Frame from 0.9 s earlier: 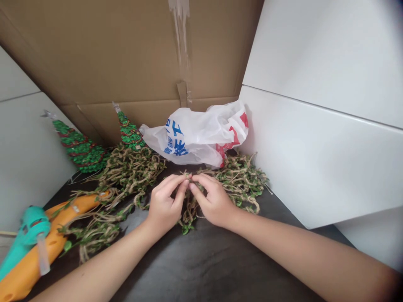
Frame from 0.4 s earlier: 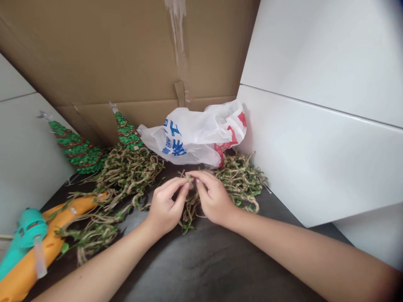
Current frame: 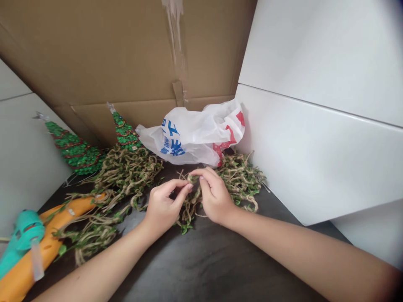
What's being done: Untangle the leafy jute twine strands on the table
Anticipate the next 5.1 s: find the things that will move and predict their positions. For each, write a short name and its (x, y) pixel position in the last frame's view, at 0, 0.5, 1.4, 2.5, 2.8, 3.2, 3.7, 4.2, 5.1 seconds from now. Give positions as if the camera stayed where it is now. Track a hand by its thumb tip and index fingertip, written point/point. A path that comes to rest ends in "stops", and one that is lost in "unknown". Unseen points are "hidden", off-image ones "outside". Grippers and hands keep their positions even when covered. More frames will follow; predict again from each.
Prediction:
left hand: (189, 187)/(190, 187) (187, 184)/(185, 177) (184, 186)/(187, 178) (185, 186)/(189, 184) (187, 187)/(190, 185) (188, 187)/(191, 184) (186, 191)/(187, 196) (185, 188)/(186, 190) (181, 183)/(183, 188)
right hand: (200, 178)/(188, 178) (194, 182)/(194, 185) (193, 187)/(190, 178) (193, 185)/(189, 188) (194, 187)/(187, 188) (196, 182)/(187, 179) (194, 188)/(188, 185) (192, 186)/(185, 182) (193, 189)/(187, 192)

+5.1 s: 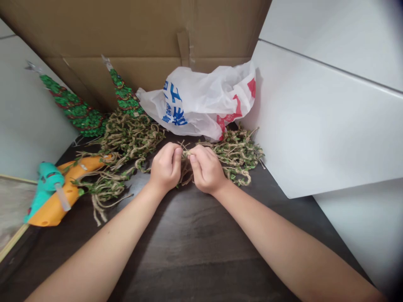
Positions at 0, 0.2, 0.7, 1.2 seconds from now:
left hand: (179, 151)/(182, 156) (189, 159)/(189, 163) (188, 156)/(186, 155) (186, 153)/(186, 151)
right hand: (191, 157)/(185, 160) (196, 151)/(190, 151) (191, 158)/(185, 157) (194, 155)/(197, 153)

